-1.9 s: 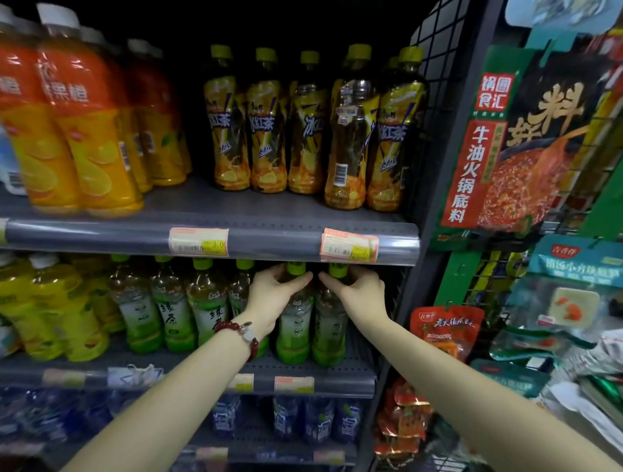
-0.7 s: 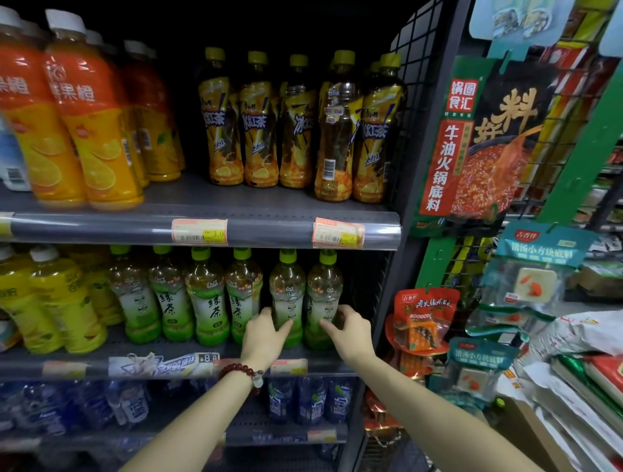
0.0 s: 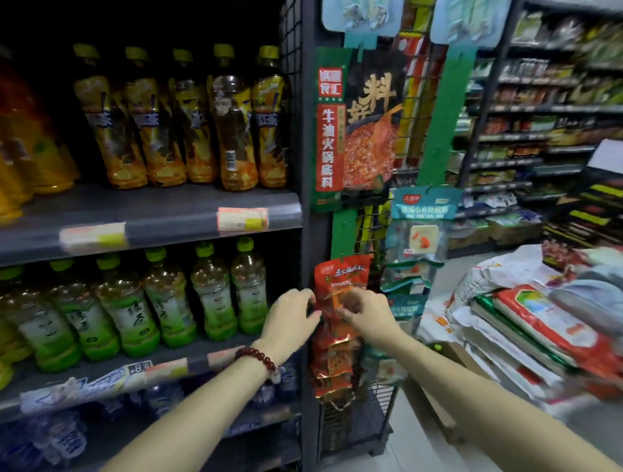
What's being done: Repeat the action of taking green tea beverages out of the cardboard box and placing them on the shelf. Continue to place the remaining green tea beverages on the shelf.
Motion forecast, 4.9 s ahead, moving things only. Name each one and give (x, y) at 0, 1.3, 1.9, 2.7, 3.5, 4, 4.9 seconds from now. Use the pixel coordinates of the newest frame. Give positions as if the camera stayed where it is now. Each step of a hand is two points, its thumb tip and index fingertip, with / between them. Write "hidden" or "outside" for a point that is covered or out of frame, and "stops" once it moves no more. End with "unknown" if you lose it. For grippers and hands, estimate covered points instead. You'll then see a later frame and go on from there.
green tea bottle: hidden hidden (486, 311) (432, 357) (430, 359) (448, 335) (521, 211)
green tea bottle: hidden (433, 365) (433, 365) (433, 362) (430, 364) (450, 342) (500, 223)
left hand: (321, 306)/(315, 299) (525, 298)/(517, 293) (482, 299)/(478, 300) (435, 355)/(425, 350) (432, 353)/(424, 350) (451, 327)/(442, 321) (516, 191)/(509, 189)
right hand: (337, 309)/(340, 303) (560, 307)/(560, 308) (514, 302)/(517, 306) (443, 351)/(443, 348) (436, 353)/(436, 348) (454, 327)/(455, 326) (518, 190)/(514, 189)

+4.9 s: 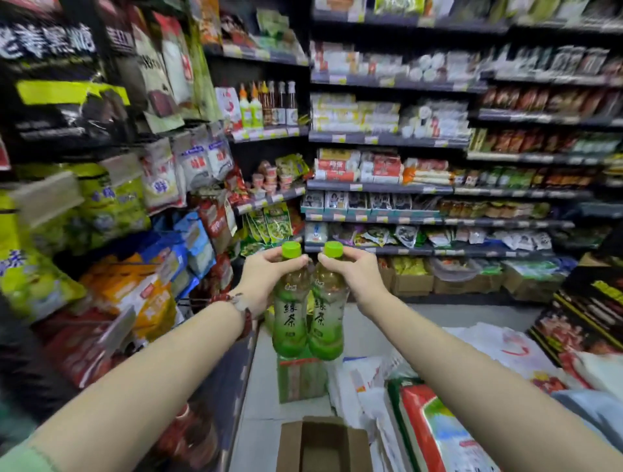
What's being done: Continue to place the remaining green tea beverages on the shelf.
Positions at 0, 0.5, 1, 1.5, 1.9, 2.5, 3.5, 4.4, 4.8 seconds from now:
green tea bottle: (291, 303) (216, 364) outside outside outside outside outside outside outside
green tea bottle: (328, 303) (271, 330) (99, 396) outside outside outside outside outside outside
left hand: (310, 261)/(303, 254) (233, 283)/(228, 276) (19, 352)/(20, 338) outside outside outside outside outside outside
right hand: (316, 259)/(320, 255) (242, 275)/(248, 269) (36, 336)/(58, 321) outside outside outside outside outside outside

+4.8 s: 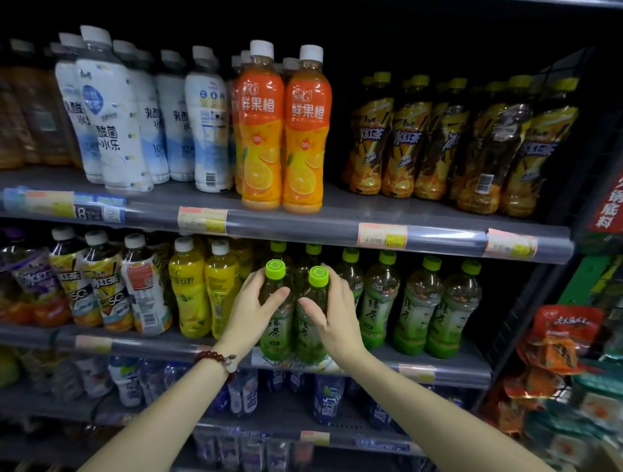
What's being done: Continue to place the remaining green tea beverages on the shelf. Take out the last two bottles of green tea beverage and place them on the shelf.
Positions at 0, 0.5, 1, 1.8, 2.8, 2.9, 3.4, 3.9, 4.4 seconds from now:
green tea bottle: (276, 313) (276, 310) (271, 302) (266, 293) (271, 292) (271, 292) hidden hidden hidden
green tea bottle: (312, 317) (316, 310) (310, 303) (301, 295) (309, 295) (309, 295) hidden hidden hidden
left hand: (288, 286)/(283, 265) (292, 326)/(268, 278) (284, 323)/(269, 293) (280, 312)/(265, 288) (291, 331)/(282, 334) (319, 335)/(312, 338) (584, 431)/(583, 427) outside outside
right hand: (301, 295)/(321, 266) (300, 324)/(327, 292) (295, 322)/(318, 300) (292, 317)/(313, 293) (330, 334)/(332, 321) (353, 340)/(353, 329) (620, 447)/outside outside outside

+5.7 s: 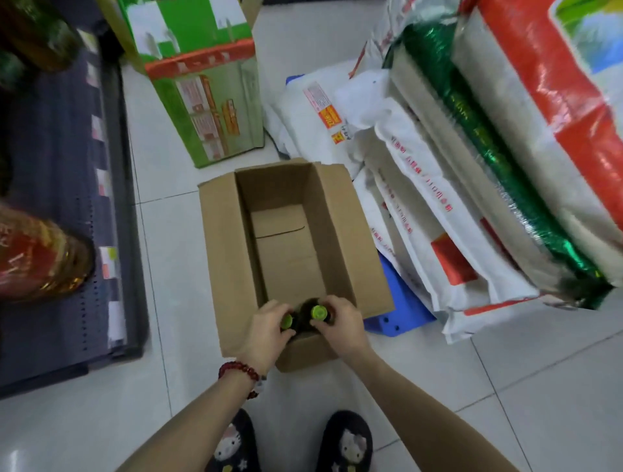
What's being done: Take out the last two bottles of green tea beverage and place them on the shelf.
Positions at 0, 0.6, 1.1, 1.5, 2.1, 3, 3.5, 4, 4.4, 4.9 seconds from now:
green tea bottle: (288, 323) (289, 286) (289, 286) (294, 191) hidden hidden hidden hidden hidden hidden
green tea bottle: (313, 316) (313, 294) (317, 291) (367, 184) hidden hidden hidden hidden hidden hidden
left hand: (292, 331)/(295, 314) (302, 274)/(291, 251) (304, 269)/(297, 258) (324, 157)/(302, 135) unknown
right hand: (313, 321)/(319, 304) (309, 276)/(319, 266) (307, 273)/(312, 269) (344, 147)/(357, 139) unknown

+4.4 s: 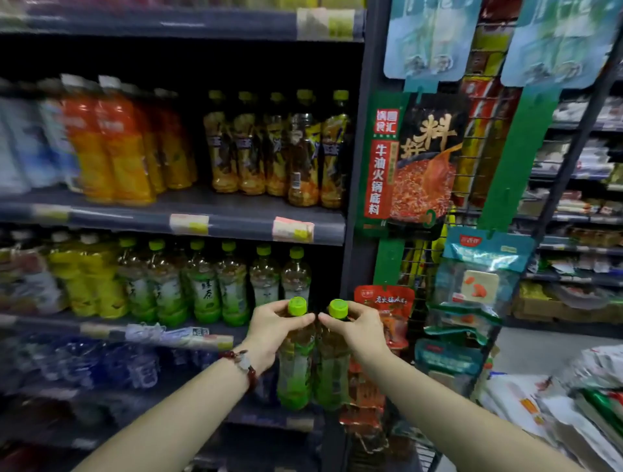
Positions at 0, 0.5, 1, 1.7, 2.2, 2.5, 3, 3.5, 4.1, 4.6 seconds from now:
green tea bottle: (296, 355) (209, 329) (174, 294) (175, 295) (192, 293) (193, 294) (195, 280) stops
green tea bottle: (333, 356) (242, 326) (193, 297) (201, 300) (219, 295) (219, 291) (222, 281) (225, 284) (226, 285) (221, 288)
left hand: (317, 318)/(308, 306) (232, 295)/(228, 286) (201, 270)/(197, 258) (201, 288)/(189, 253) (211, 311)/(199, 281) (211, 312)/(196, 291) (212, 295)/(198, 283) (215, 300)/(199, 283) (206, 305)/(198, 288) (199, 305)/(201, 291)
right hand: (318, 316)/(326, 310) (235, 291)/(244, 291) (201, 268)/(205, 265) (203, 281)/(236, 264) (210, 311)/(242, 281) (210, 309)/(233, 291) (216, 295)/(237, 282) (218, 299)/(239, 288) (219, 301)/(245, 291) (219, 303)/(236, 293)

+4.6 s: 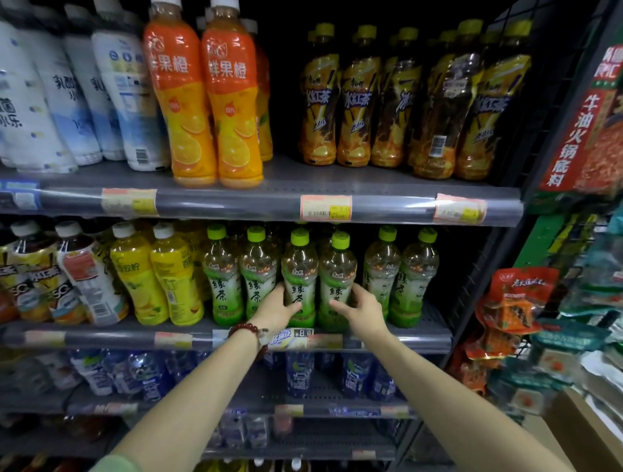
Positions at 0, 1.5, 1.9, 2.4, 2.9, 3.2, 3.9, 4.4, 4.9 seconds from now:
green tea bottle: (381, 272) (381, 272) (395, 276) (384, 275) (378, 277) stops
left hand: (301, 301)/(293, 285) (382, 300)/(355, 280) (395, 301)/(357, 279) (385, 303)/(356, 287) (380, 301)/(358, 292) (374, 305)/(356, 300) (301, 332)/(289, 322) (204, 312)/(195, 303) (232, 292)/(219, 276)
right hand: (329, 298)/(339, 284) (409, 302)/(425, 285) (405, 294)/(417, 284) (401, 299)/(409, 282) (401, 301)/(407, 285) (414, 312)/(420, 297) (351, 333)/(355, 323) (257, 322)/(269, 314) (252, 291)/(277, 276)

